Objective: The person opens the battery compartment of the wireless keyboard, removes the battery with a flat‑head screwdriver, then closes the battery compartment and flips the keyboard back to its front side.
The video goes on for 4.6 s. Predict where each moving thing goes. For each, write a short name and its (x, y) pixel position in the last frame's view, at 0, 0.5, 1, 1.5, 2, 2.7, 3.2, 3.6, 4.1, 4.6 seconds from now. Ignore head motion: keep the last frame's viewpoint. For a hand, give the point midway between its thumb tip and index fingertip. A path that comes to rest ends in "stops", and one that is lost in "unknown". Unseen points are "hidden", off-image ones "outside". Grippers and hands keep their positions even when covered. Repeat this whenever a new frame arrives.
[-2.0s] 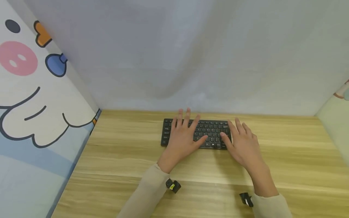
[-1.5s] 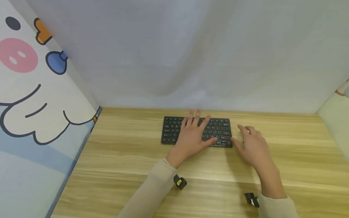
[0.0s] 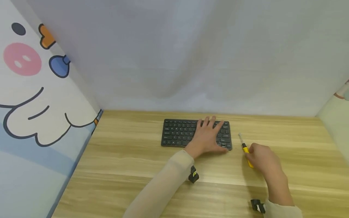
black wireless keyboard: (197, 134) (197, 134) (197, 134) (195, 133) (193, 133) (195, 129) (197, 126) (197, 123) (194, 121) (189, 119)
left hand: (221, 133) (224, 133) (224, 133) (224, 132) (222, 129) (227, 124) (226, 119) (220, 112) (210, 103) (195, 101)
right hand: (242, 152) (242, 151) (242, 148) (242, 148) (241, 148) (241, 147) stops

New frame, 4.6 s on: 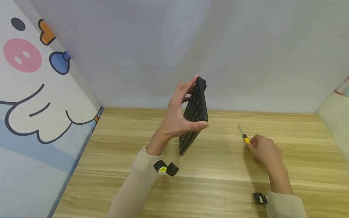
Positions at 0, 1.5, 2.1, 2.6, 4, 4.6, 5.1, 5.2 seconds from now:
black wireless keyboard: (193, 116) (193, 119) (194, 120) (194, 123) (196, 133) (196, 135) (194, 138) (194, 139)
left hand: (198, 98) (185, 99) (180, 98) (176, 100) (163, 122) (161, 126) (158, 130) (158, 132)
right hand: (242, 142) (206, 142) (201, 144) (204, 146) (221, 144) stops

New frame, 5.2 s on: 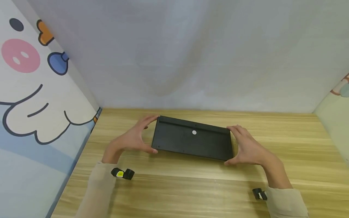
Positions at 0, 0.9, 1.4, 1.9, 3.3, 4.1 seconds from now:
black wireless keyboard: (193, 139) (190, 141) (190, 144) stops
black battery cover: (220, 130) (215, 130) (214, 132) stops
left hand: (157, 132) (157, 137) (156, 139) (157, 139) (158, 139) (168, 131)
right hand: (221, 143) (217, 142) (216, 144) (215, 144) (214, 143) (212, 135)

